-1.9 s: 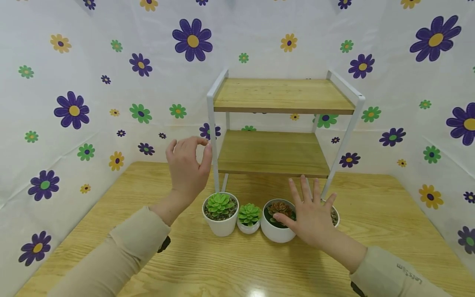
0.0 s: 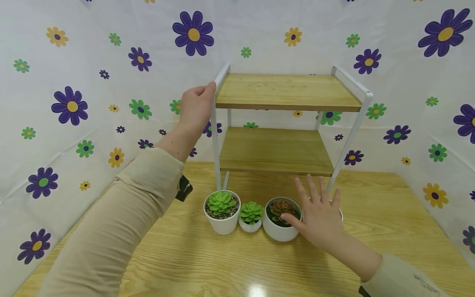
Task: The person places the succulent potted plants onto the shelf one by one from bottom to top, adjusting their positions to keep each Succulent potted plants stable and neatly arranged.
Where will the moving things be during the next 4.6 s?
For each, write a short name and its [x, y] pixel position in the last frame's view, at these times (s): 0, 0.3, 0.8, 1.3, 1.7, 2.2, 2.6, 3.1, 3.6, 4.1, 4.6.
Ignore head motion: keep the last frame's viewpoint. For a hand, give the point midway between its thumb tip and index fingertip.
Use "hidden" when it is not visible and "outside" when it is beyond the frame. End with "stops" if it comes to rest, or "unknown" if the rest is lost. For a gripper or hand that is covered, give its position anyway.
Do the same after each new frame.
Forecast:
yellow-green succulent in tapered white pot: [338, 218] [338, 218] [338, 218] [320, 219] [320, 219] [319, 219] [320, 218] [322, 218] [327, 212] [322, 201] [298, 181]
right hand: [278, 194] [291, 189] [316, 197] [313, 208] [312, 211] [311, 211] [312, 211] [314, 211] [320, 205] [314, 193] [293, 174]

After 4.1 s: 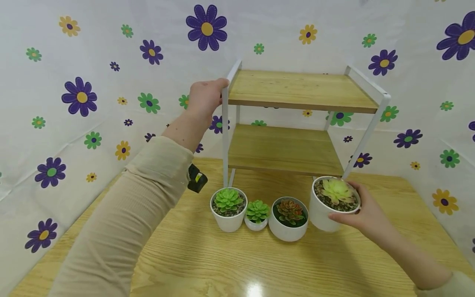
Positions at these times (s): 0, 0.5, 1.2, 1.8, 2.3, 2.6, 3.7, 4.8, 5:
yellow-green succulent in tapered white pot: [333, 202] [312, 181] [275, 154] [256, 148] [255, 146] [254, 145] [253, 136] stops
right hand: [324, 194] [304, 174] [270, 147] [251, 141] [251, 139] [251, 137] [249, 128] [277, 155] [281, 173]

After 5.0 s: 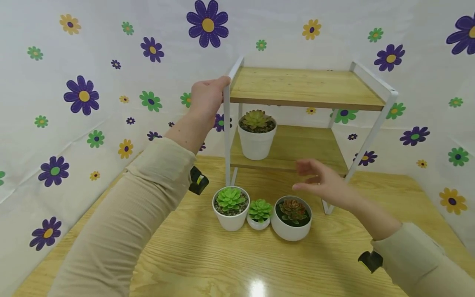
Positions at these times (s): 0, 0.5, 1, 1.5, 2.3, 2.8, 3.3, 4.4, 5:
reddish succulent in wide white bowl pot: [291, 218] [291, 218] [291, 217] [291, 218] [296, 216] [298, 217] [303, 217] [312, 209] [319, 194]
right hand: [283, 172] [293, 200] [290, 209] [284, 210] [289, 207] [291, 209] [296, 208] [305, 201] [310, 187]

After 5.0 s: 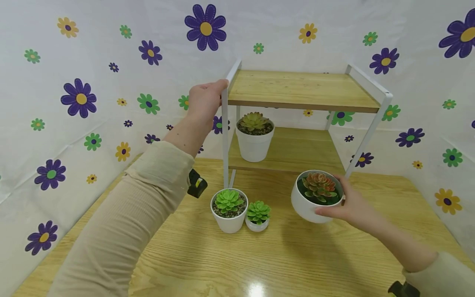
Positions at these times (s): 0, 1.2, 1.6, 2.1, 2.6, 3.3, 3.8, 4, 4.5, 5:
reddish succulent in wide white bowl pot: [317, 196] [313, 163] [312, 161] [310, 156] [309, 153] [308, 150] stops
right hand: [308, 188] [308, 157] [306, 155] [304, 149] [303, 146] [303, 142] unknown

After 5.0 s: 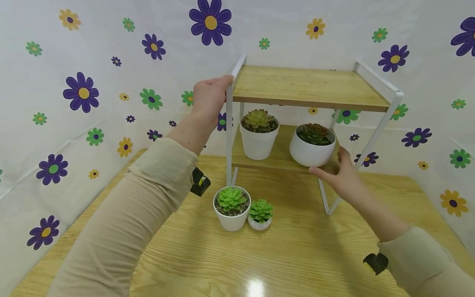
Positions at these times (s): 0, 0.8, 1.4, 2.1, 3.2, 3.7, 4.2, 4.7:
green succulent in small ribbed white pot: [260, 214] [260, 214] [260, 214] [260, 214] [275, 209] [283, 197] [288, 190] [291, 181]
right hand: [313, 155] [275, 204] [256, 209] [252, 208] [264, 203] [271, 194] [276, 186] [277, 180]

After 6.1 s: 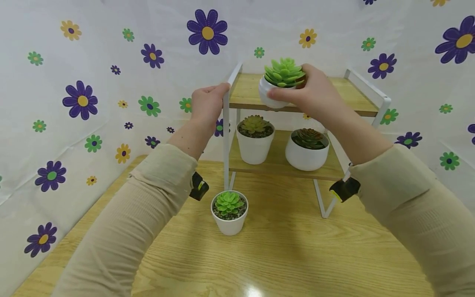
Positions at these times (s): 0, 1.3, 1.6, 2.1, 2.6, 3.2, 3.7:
green succulent in small ribbed white pot: [281, 83] [265, 83] [265, 82] stops
right hand: [270, 89] [256, 90] [256, 89] [254, 85] [255, 85] [267, 96] [245, 192]

